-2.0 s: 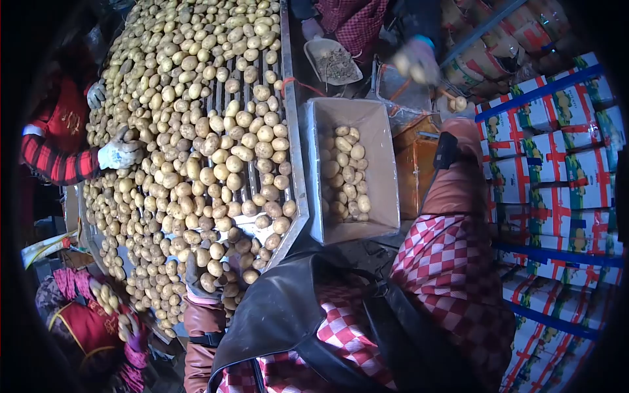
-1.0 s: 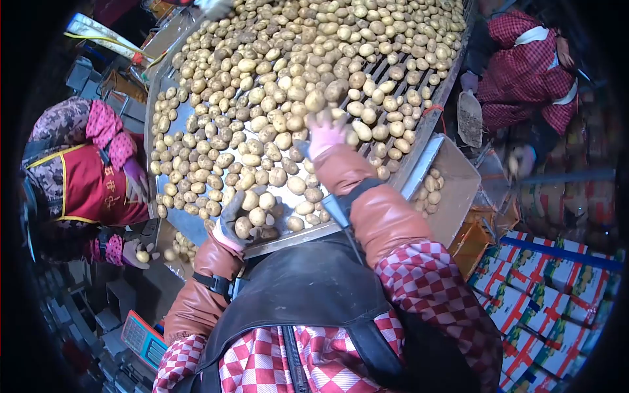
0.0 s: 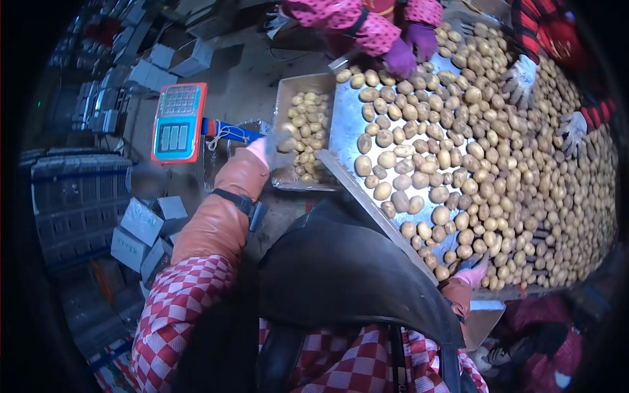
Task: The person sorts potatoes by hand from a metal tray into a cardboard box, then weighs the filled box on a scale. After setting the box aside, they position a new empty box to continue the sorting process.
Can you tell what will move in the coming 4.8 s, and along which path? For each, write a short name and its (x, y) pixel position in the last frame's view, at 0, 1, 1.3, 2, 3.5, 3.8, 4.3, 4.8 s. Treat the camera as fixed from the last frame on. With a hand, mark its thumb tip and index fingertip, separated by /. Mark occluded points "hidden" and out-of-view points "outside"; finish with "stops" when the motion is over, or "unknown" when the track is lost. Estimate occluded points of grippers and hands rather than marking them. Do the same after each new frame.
clear plastic box liner: (295, 184) (295, 184) (295, 184) (295, 184) (275, 117) (270, 119) stops
left hand: (286, 129)/(291, 133) (288, 169)/(289, 162) (284, 162)/(285, 160) (320, 114)/(310, 112) (277, 133)/(279, 127) (289, 147)/(294, 135) (292, 154)/(297, 152) (328, 130)/(337, 115)
right hand: (478, 257)/(491, 251) (508, 250)/(521, 249) (499, 258)/(515, 253) (433, 229)/(452, 229) (433, 232)/(451, 229) (433, 229)/(451, 227) (419, 221)/(438, 217) (329, 198)/(326, 200)

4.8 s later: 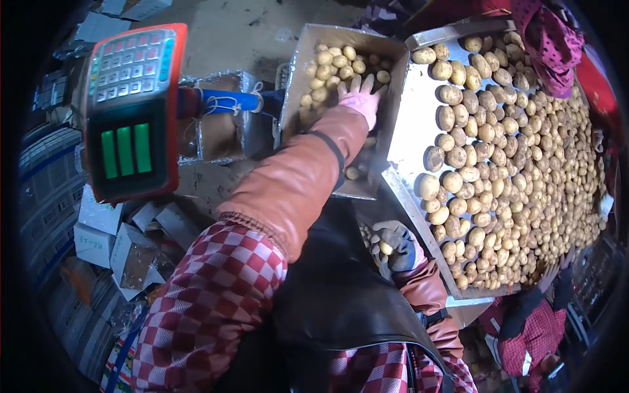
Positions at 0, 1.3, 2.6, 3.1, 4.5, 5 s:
small oval potato: (386, 248) (383, 257) (480, 243) (494, 246) hidden hidden
left hand: (368, 115)/(382, 94) (328, 116)/(328, 107) (335, 156)/(344, 142) (304, 133)/(313, 116) (355, 120)/(363, 108) (359, 91)/(358, 87)
right hand: (391, 232)/(380, 228) (389, 234)/(376, 230) (477, 231)/(506, 218) (488, 231)/(504, 217) (464, 238)/(466, 231) (459, 239)/(466, 232)

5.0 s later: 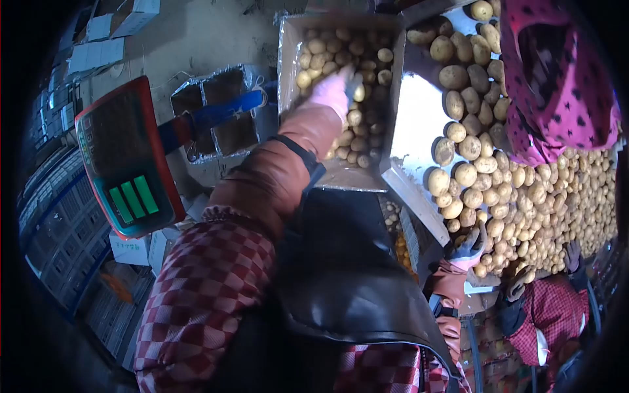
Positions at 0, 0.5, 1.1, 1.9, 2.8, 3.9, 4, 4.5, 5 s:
clear plastic box liner: (284, 84) (284, 84) (284, 84) (284, 84) (284, 84) (307, 113) (314, 105) (299, 140) (287, 109)
pair of pale potatoes: hidden hidden hidden hidden (396, 264) (420, 262) (424, 264) (430, 263) (429, 259)
left hand: (357, 78)/(357, 72) (318, 133)/(322, 129) (329, 153)/(325, 146) (416, 283)/(390, 271) (368, 232)/(357, 235) (347, 165)/(366, 146) (357, 166)/(373, 156) (320, 201)/(331, 190) (336, 144)/(334, 140)
right hand: (474, 231)/(483, 223) (481, 230)/(483, 220) (473, 236)/(486, 225) (399, 278)/(401, 265) (386, 273)/(392, 253) (449, 258)/(432, 243) (452, 259)/(434, 246) (454, 253)/(433, 242) (459, 255)/(433, 232)

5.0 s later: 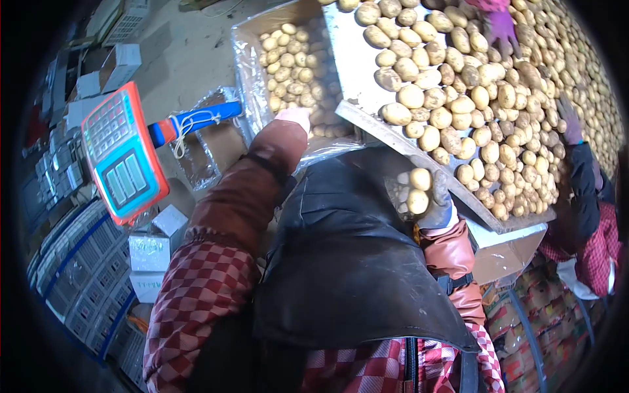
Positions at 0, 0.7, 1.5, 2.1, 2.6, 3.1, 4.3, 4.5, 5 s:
clear plastic box liner: (255, 98) (255, 98) (255, 98) (255, 98) (255, 98) (286, 127) (296, 67) (288, 78) (273, 85)
pair of pale potatoes: (419, 191) (351, 160) hidden hidden hidden hidden hidden hidden hidden
small yellow potato: hidden hidden (364, 194) (371, 201) (410, 218) (434, 225) hidden hidden hidden
pair of yellow and brown potatoes: hidden hidden hidden hidden hidden hidden (426, 195) (432, 198) (480, 184)
left hand: (304, 119)/(304, 118) (305, 126)/(305, 122) (292, 119)/(295, 115) (299, 115)/(297, 108) (315, 123)/(312, 111) (290, 116)/(295, 115) (315, 94)/(311, 81) (267, 104)/(261, 94) (465, 202)/(490, 175)
right hand: (448, 173)/(414, 162) (353, 158)/(353, 143) (352, 172)/(349, 159) (361, 178)/(354, 162) (417, 192)/(400, 182) (438, 201)/(423, 187) (481, 209)/(452, 163) (483, 212)/(460, 167) (511, 200)/(507, 158)

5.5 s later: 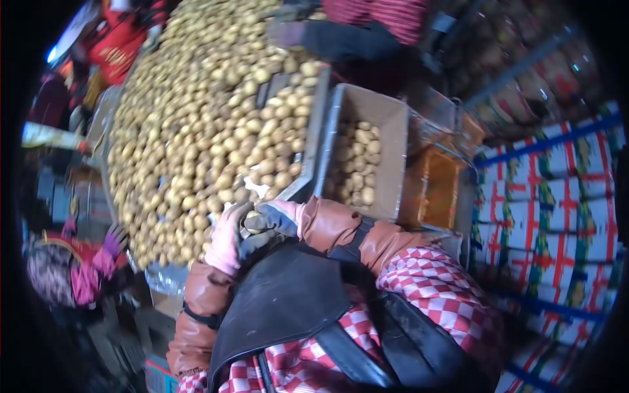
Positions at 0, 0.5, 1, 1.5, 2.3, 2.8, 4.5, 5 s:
empty white box with green lettering: (239, 349) (239, 349) (239, 349) (239, 349) (239, 349) (239, 349) outside outside
pair of yellow and brown potatoes: (255, 218) (477, 133) hidden hidden hidden hidden hidden hidden
left hand: (265, 235)/(248, 204) (251, 213)/(244, 198) (214, 268)/(209, 261) (213, 345)/(204, 343) (280, 369)/(284, 367) (271, 360)/(276, 358) outside outside
right hand: (268, 217)/(256, 219) (475, 124)/(462, 124) (247, 155)/(247, 165) (182, 226)/(178, 218) (198, 286)/(174, 286) (196, 273)/(177, 268) (186, 271)/(177, 265) (219, 276)/(195, 274)

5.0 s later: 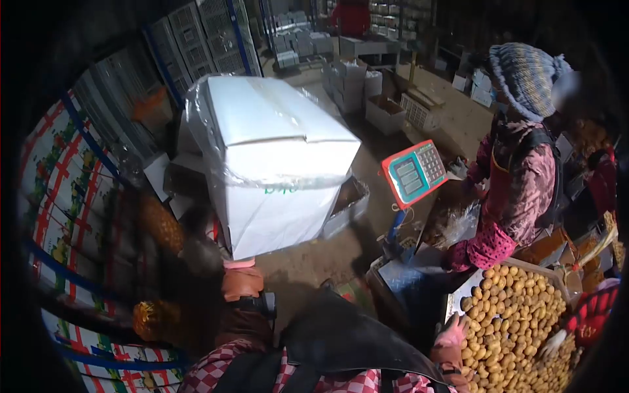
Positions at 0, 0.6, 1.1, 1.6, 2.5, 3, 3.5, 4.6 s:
empty white box with green lettering: (273, 167) (303, 241) (403, 268) (455, 263) (480, 261) stops
cluster of yellow potatoes: hidden hidden hidden hidden hidden (490, 289) (486, 288) (501, 301)
left hand: (233, 228)/(235, 216) (303, 274)/(294, 266) (373, 292)/(370, 291) (437, 292)/(441, 283) (463, 277)/(470, 271) (483, 317)/(491, 314) (482, 303)/(489, 303) (491, 315)/(496, 315)
right hand: (443, 325)/(462, 311) (446, 325)/(465, 312) (446, 323)/(465, 311) (449, 323)/(468, 308) (466, 363)/(471, 359) (462, 386)/(463, 383) (471, 388)/(481, 388) outside

